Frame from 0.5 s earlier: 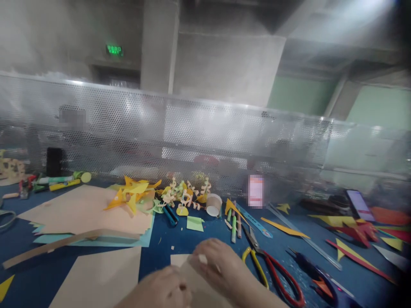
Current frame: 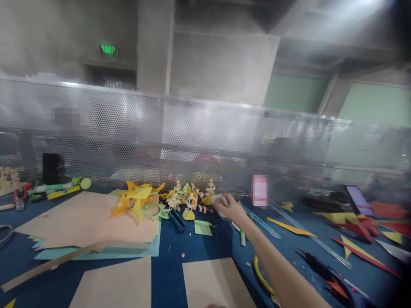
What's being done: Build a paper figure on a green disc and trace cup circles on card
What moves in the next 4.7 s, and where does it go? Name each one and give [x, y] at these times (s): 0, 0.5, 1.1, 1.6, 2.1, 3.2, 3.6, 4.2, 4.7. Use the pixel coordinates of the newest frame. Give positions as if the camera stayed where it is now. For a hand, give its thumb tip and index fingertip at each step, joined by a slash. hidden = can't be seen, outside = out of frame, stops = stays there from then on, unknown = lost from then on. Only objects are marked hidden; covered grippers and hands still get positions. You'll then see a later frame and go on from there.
small paper cup with white rim: [219, 203] [224, 233] [215, 281] [212, 274] [211, 274] [210, 268] stops
beige card sheet: [224, 304] [221, 305] [240, 292] stops
orange paper scrap: [238, 209] [238, 209] [238, 209] [238, 209] [238, 209] [233, 200] hidden hidden hidden
right hand: [219, 200]/[221, 197] [221, 246]/[219, 227] outside/[205, 260] [243, 223]/[242, 221] unknown

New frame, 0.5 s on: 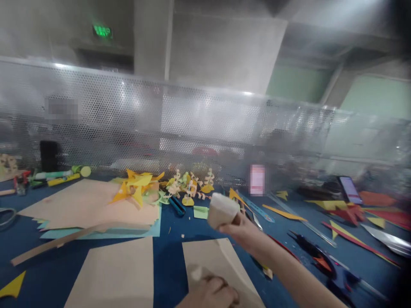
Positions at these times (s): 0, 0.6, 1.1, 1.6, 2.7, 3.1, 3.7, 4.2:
small paper cup with white rim: [223, 213] [214, 253] [211, 247] [210, 247] [209, 243] stops
beige card sheet: [218, 274] [238, 256] stops
orange paper scrap: [234, 195] [234, 195] [234, 195] [234, 195] [231, 187] hidden hidden hidden
left hand: outside [208, 270]/[202, 250] [211, 266]/[207, 232] [210, 266]/[205, 229] stops
right hand: [220, 225]/[218, 210] [208, 283]/[204, 238] [240, 207]/[239, 206] unknown

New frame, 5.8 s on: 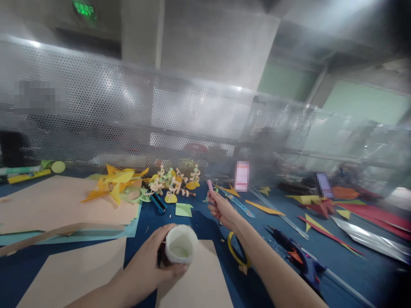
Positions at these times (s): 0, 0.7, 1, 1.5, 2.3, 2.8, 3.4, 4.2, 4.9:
small paper cup with white rim: [180, 246] [180, 247] [179, 243] [176, 239] [176, 242] [176, 242] [177, 241] [180, 239] [181, 239]
pink pen: [213, 197] [231, 210] [214, 287] [196, 296] [190, 302] [185, 305] [207, 279] [212, 248] [213, 267]
small pink pen cap: [209, 184] [208, 213] stops
left hand: [182, 269]/[180, 230] [184, 268]/[183, 234] [182, 263]/[182, 221] [180, 258]/[177, 222] [178, 261]/[177, 228] [179, 262]/[178, 229] [181, 261]/[179, 228] [184, 255]/[182, 227] [185, 254]/[182, 227]
right hand: [210, 189]/[205, 195] [224, 200]/[230, 208] [206, 273]/[209, 291] [191, 291]/[191, 294] [164, 292]/[161, 293] [184, 292]/[177, 302] [195, 275]/[206, 281] [206, 243]/[211, 249] [203, 261]/[213, 269]

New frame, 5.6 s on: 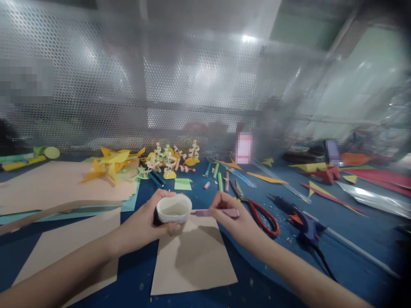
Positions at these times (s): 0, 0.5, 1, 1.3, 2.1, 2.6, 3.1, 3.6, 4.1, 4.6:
small paper cup with white rim: [173, 210] [173, 211] [174, 211] [174, 211] [174, 212] [174, 210] [175, 210] [175, 210] [176, 209] [150, 186]
pink pen: [215, 213] [180, 182] hidden hidden hidden hidden [184, 188] [202, 205] [209, 211] [234, 182]
left hand: [178, 224]/[176, 199] [175, 226]/[175, 197] [176, 225]/[176, 198] [176, 223]/[176, 197] [176, 223]/[176, 198] [176, 223]/[177, 198] [176, 222]/[178, 198] [176, 223]/[177, 198] [176, 222]/[177, 197] [153, 179]/[147, 169]
right hand: [207, 211]/[214, 215] [178, 173]/[181, 183] [155, 185]/[159, 195] [153, 193]/[156, 196] [149, 195]/[148, 196] [159, 182]/[168, 191] [182, 181]/[184, 193] [203, 200]/[201, 208] [216, 202]/[211, 209] [233, 179]/[238, 181]

